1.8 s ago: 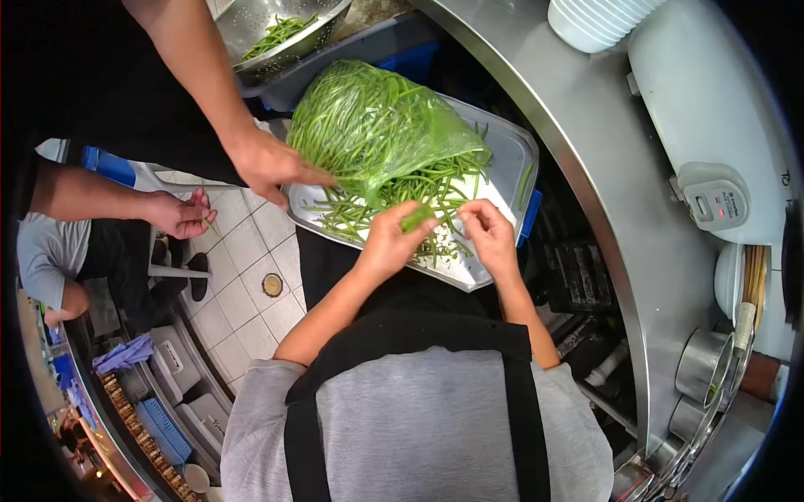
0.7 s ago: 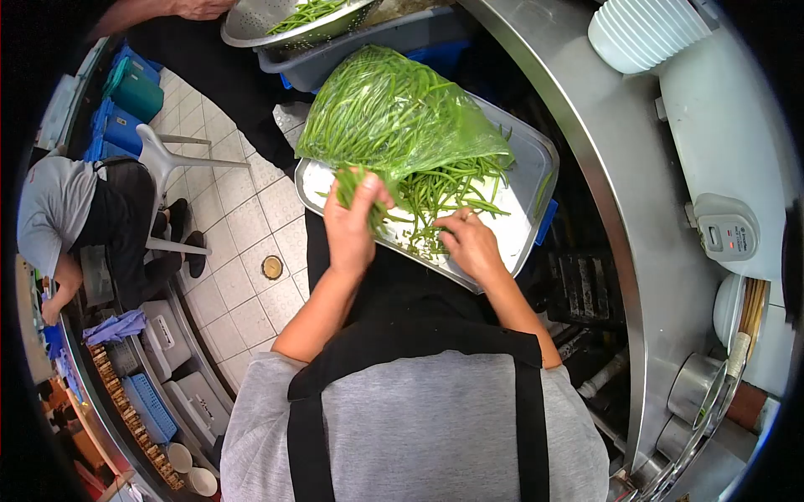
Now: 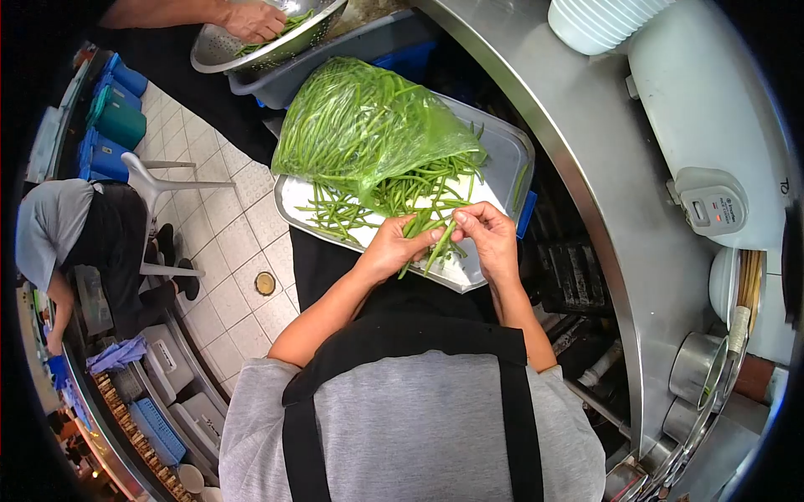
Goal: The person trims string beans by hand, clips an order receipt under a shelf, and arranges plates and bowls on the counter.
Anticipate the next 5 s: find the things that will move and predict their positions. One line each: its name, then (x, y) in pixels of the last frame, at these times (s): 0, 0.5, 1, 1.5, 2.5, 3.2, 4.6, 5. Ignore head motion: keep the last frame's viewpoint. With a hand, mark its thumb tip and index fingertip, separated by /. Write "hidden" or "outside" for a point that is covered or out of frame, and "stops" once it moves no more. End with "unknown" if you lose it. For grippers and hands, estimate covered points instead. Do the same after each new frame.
bunch of green string beans: (420, 230) (415, 227) (407, 222) (397, 218) (411, 231) (394, 215) (408, 206) (401, 207)
left hand: (441, 234)/(441, 236) (432, 235)/(426, 236) (430, 218)/(427, 224) (420, 213)/(421, 209) (428, 239)/(423, 241) (415, 215)/(413, 215) (428, 209)/(425, 214) (419, 200)/(423, 203)
right hand: (458, 214)/(456, 213) (456, 223)/(456, 215) (460, 213)/(450, 217) (441, 223)/(433, 233) (439, 227)/(443, 229) (448, 220)/(440, 228) (453, 238)/(444, 233) (447, 232)/(440, 236)

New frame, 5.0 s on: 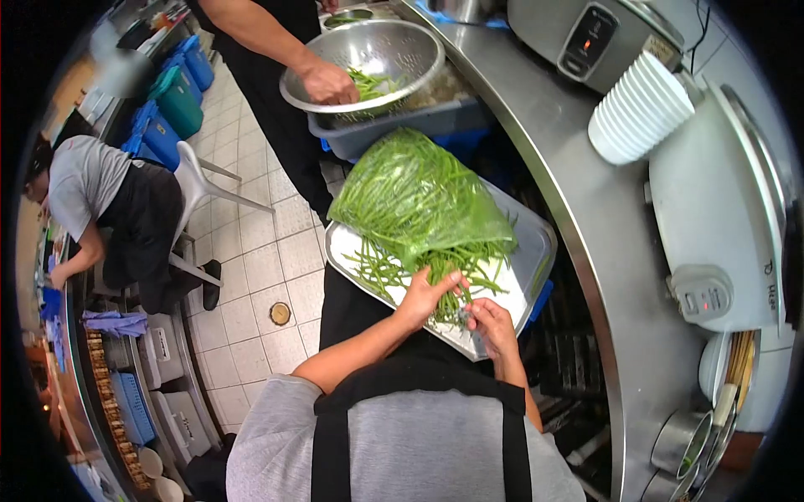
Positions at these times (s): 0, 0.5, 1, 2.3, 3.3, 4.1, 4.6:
bunch of green string beans: (442, 276) (419, 81) hidden hidden hidden hidden hidden
bunch of green string beans: hidden hidden hidden (461, 293) (470, 294) (464, 309) (456, 292)
left hand: (459, 274)/(461, 277) (416, 93)/(415, 73) (439, 224)/(444, 210) (462, 278)/(468, 281) (470, 299)/(472, 295) (476, 310)/(473, 306) (465, 286)/(467, 286)
right hand: (473, 305)/(467, 307) (487, 315)/(490, 308) (512, 293)/(514, 290) (484, 303)/(479, 299) (507, 288)/(511, 287) (499, 299)/(496, 298) (475, 316)/(465, 320)

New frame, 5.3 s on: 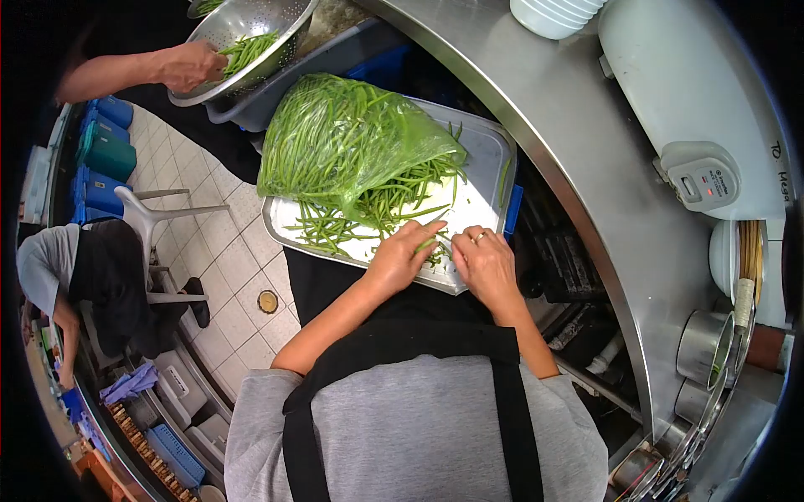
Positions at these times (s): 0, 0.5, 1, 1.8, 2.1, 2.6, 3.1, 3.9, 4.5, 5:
bunch of green string beans: (428, 241) (397, 226) (383, 223) (418, 246) (419, 238) (377, 222) (376, 226) (366, 230) (431, 267) (435, 256)
left hand: (434, 248)/(440, 230) (411, 224)/(416, 229) (399, 218)/(401, 221) (420, 250)/(419, 239) (429, 241)/(425, 235) (390, 211)/(397, 215) (391, 221)/(396, 220) (382, 222)/(389, 226) (427, 275)/(437, 255) (431, 266)/(433, 255)
right hand: (457, 250)/(461, 247) (444, 238)/(441, 233) (448, 215)/(451, 215) (446, 242)/(445, 237) (444, 223)/(441, 222) (426, 250)/(418, 244) (430, 242)/(425, 242) (494, 211)/(496, 205) (454, 272)/(453, 261) (457, 244)/(454, 242)

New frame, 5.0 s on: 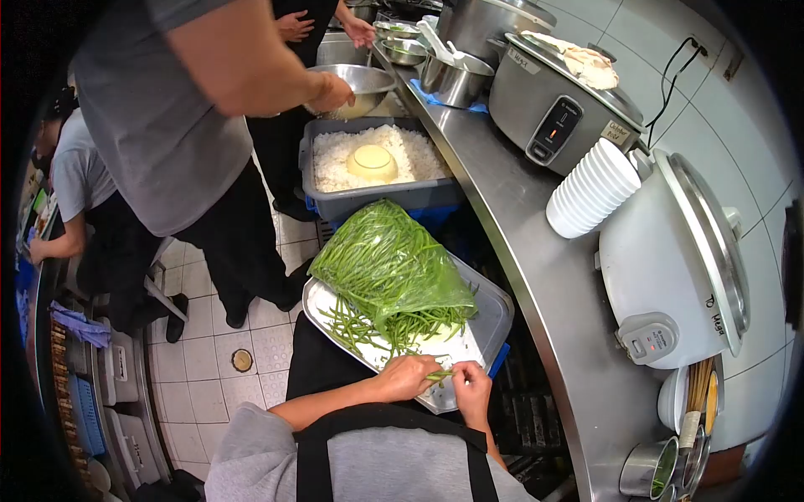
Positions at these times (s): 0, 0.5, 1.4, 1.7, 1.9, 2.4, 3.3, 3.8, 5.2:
bunch of green string beans: (438, 374) (411, 339) (387, 333) (420, 362) (428, 371) (402, 340) (416, 357) (405, 339) (426, 372)
left hand: (434, 380)/(437, 373) (422, 340)/(424, 343) (404, 334)/(403, 337) (431, 370)/(433, 363) (435, 381)/(436, 374) (416, 341)/(418, 349) (423, 363)/(422, 358) (422, 344)/(423, 350) (424, 381)/(427, 373)
right hand: (457, 370)/(456, 368) (433, 373)/(429, 372) (451, 345)/(453, 342) (446, 367)/(449, 364) (443, 376)/(446, 371) (428, 373)/(421, 370) (442, 373)/(444, 371) (442, 365)/(440, 361) (439, 382)/(442, 379)

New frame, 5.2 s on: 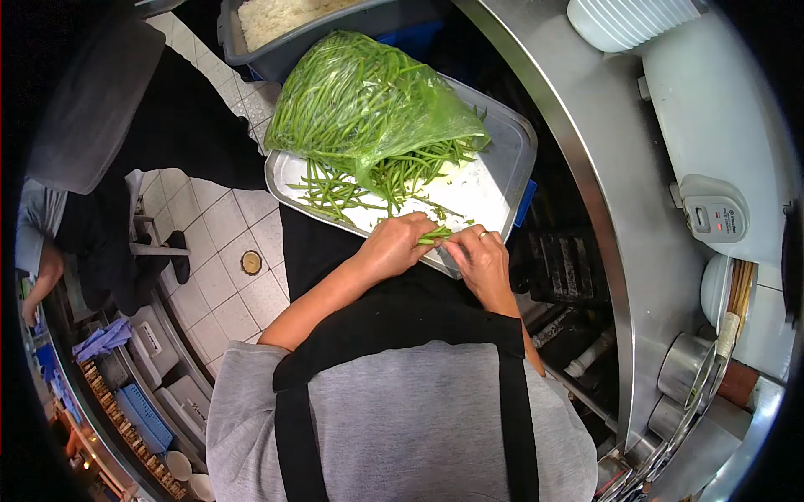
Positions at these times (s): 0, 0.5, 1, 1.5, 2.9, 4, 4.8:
bunch of green string beans: (433, 235) (410, 212) (375, 195) (374, 194) (384, 190) (426, 221) (386, 192)
left hand: (433, 246)/(435, 235) (431, 218)/(429, 209) (401, 198)/(400, 195) (394, 197)/(390, 194) (405, 190)/(409, 193) (419, 232)/(433, 207) (408, 194)/(413, 200)
right hand: (454, 245)/(456, 241) (462, 209)/(457, 209) (438, 226)/(431, 230) (429, 181)/(433, 183) (431, 229)/(420, 228) (446, 230)/(452, 225) (435, 219)/(425, 218)

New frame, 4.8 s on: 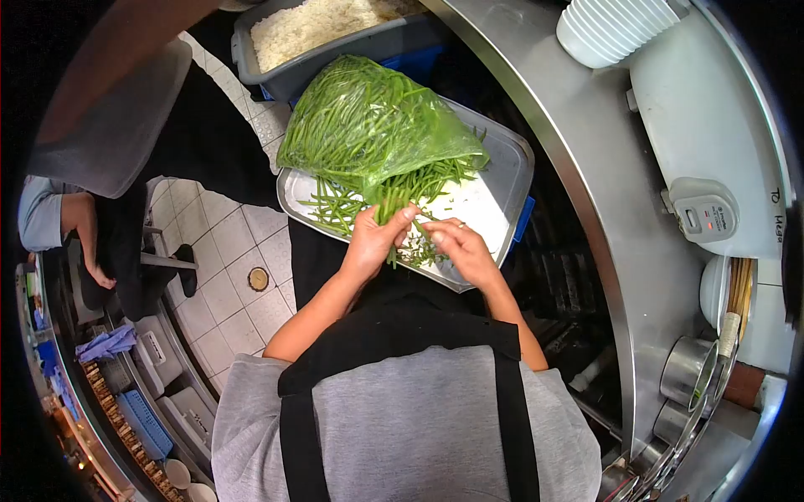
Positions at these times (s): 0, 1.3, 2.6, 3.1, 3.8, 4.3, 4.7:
bunch of green string beans: (392, 207) (426, 221) (453, 282) (397, 216) (389, 220) (384, 228) (387, 232)
left hand: (412, 209)/(417, 215) (439, 229)/(436, 222) (466, 286)/(464, 275) (406, 223)/(404, 212) (394, 241)/(381, 231) (397, 251)/(381, 238) (399, 258)/(381, 236)
right hand: (437, 233)/(428, 233) (453, 220)/(453, 218) (441, 215)/(442, 221) (425, 211)/(429, 203) (405, 235)/(403, 226) (407, 243)/(400, 225) (408, 243)/(405, 226)

